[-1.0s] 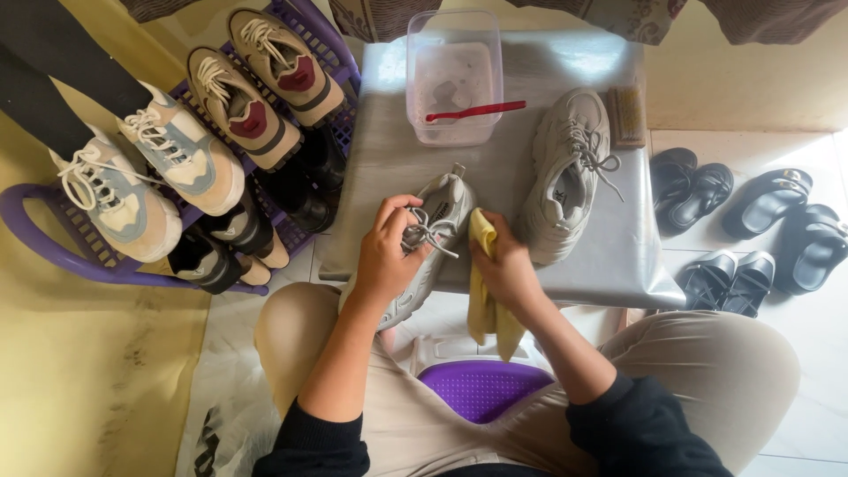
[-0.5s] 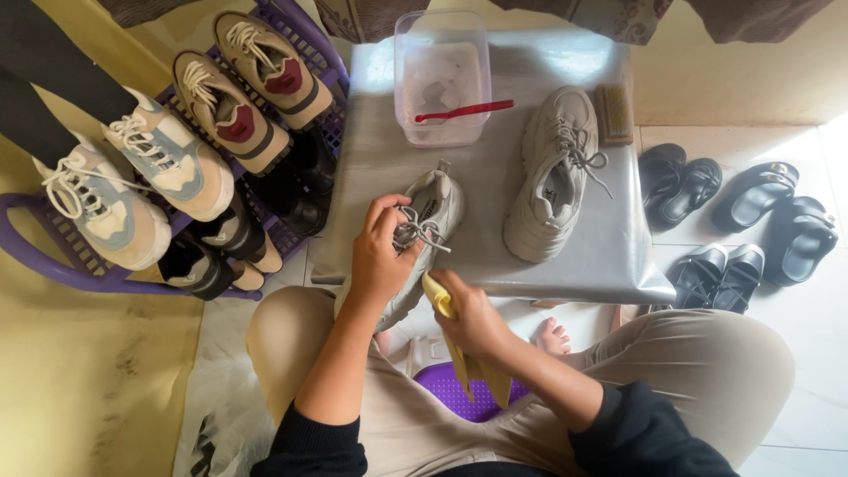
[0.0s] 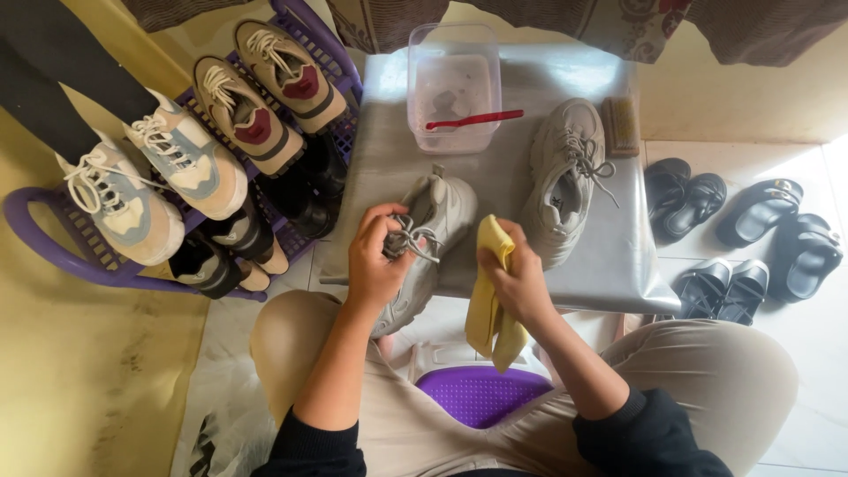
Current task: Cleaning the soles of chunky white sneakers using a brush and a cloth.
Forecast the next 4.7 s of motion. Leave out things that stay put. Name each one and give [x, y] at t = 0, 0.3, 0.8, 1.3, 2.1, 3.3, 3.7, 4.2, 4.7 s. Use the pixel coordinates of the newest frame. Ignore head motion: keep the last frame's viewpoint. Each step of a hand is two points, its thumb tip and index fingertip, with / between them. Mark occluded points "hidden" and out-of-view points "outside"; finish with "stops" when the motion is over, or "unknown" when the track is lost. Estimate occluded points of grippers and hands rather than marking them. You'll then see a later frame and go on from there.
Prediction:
chunky white sneaker: [423, 252] [424, 252] [413, 239] [428, 249] [429, 258] [392, 244] [394, 243] [410, 223] [421, 226]
yellow cloth: [494, 291] [475, 297] [484, 302] [477, 309] [507, 287] [509, 305] [509, 298] [502, 282] [471, 307]
left hand: [423, 237]/[400, 240] [434, 239]/[411, 241] [401, 219]/[382, 227] [422, 226]/[403, 229] [429, 241]/[409, 238] [365, 241]/[363, 223] [372, 254]/[363, 233] [405, 238]/[383, 232] [419, 241]/[400, 238]
right hand: [483, 255]/[489, 226] [465, 266]/[472, 234] [464, 284]/[461, 249] [455, 285]/[454, 252] [499, 256]/[506, 225] [489, 278]/[485, 244] [490, 267]/[487, 235] [487, 251]/[498, 220] [450, 285]/[449, 252]

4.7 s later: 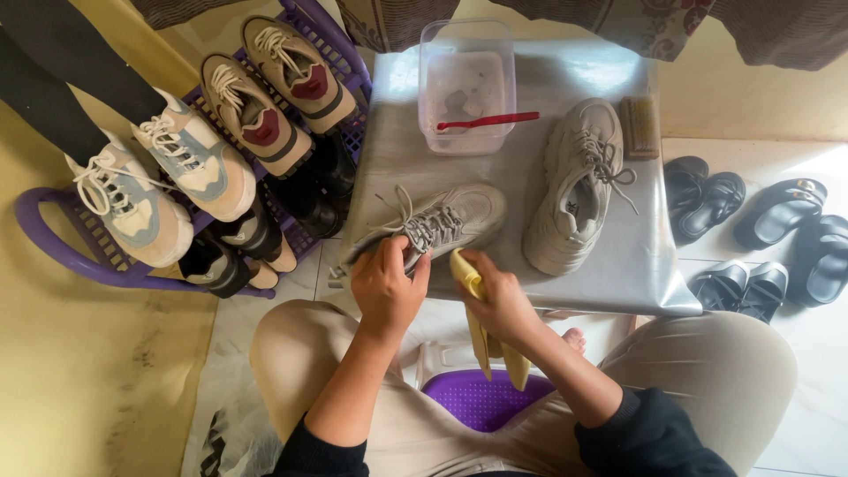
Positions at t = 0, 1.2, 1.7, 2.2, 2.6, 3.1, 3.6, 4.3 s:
chunky white sneaker: [431, 232] [434, 240] [437, 242] [440, 244] [441, 247] [448, 239] stops
yellow cloth: [481, 314] [489, 295] [495, 294] [474, 324] [479, 345] [493, 322] [474, 327] [480, 329]
left hand: [429, 247]/[409, 244] [416, 263]/[400, 237] [420, 265]/[408, 243] [415, 263]/[410, 244] [398, 260]/[408, 247] [449, 287]/[438, 289] [434, 274]/[425, 295] [427, 274]/[428, 291]
right hand: [460, 291]/[459, 257] [481, 266]/[491, 238] [487, 269]/[486, 238] [456, 296]/[450, 268] [450, 321]/[440, 296] [475, 304]/[469, 274] [465, 323]/[462, 292] [463, 326]/[458, 314]

